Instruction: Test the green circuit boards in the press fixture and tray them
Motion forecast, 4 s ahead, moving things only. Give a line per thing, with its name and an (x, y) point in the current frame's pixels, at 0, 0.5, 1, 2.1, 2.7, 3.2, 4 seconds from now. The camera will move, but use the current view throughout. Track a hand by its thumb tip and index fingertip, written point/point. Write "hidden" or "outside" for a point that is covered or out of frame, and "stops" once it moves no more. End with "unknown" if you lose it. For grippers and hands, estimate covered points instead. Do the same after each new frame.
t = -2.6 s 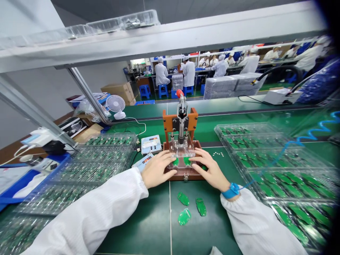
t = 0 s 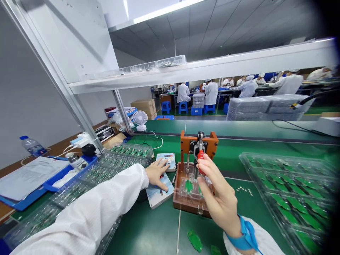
left hand: (168, 193)/(170, 165) (167, 192)/(169, 164) (163, 195)/(165, 165) (152, 155)/(147, 158) (153, 155)/(148, 158) stops

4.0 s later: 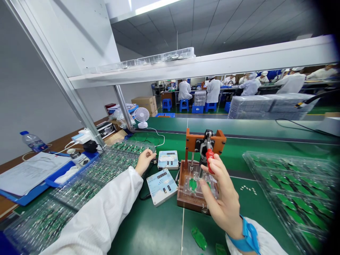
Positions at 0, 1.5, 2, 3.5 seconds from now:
red-handled press lever: (210, 156) (210, 156) (211, 168) (227, 138)
left hand: (157, 154)/(152, 156) (158, 155)/(156, 156) (174, 158)/(170, 151) (160, 156)/(161, 152)
right hand: (204, 181)/(210, 165) (207, 180)/(210, 165) (205, 168)/(201, 158) (233, 137)/(217, 129)

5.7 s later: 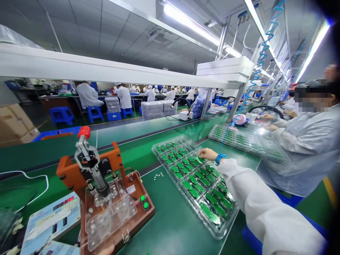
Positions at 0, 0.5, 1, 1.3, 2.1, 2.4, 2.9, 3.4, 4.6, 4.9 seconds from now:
red-handled press lever: (84, 133) (84, 133) (84, 133) (84, 133) (84, 133) (84, 133) (84, 133) (84, 133) (61, 192) (83, 192)
green circuit board: outside outside outside outside outside outside (100, 230) (100, 231) (90, 237) (90, 237)
green circuit board: outside outside outside outside outside outside (122, 214) (120, 216) (111, 222) (111, 222)
right hand: (196, 153)/(198, 154) (199, 148)/(201, 150) outside outside outside outside (122, 219)/(120, 213) (123, 222)/(122, 218) (77, 194)/(32, 190) (101, 212)/(63, 221)

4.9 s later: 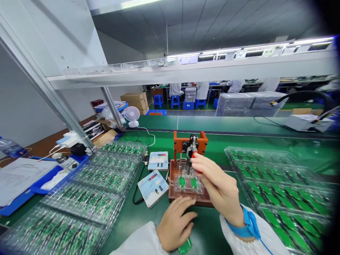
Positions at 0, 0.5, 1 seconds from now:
left hand: (188, 221)/(198, 215) (170, 186)/(173, 182) (161, 192)/(162, 165)

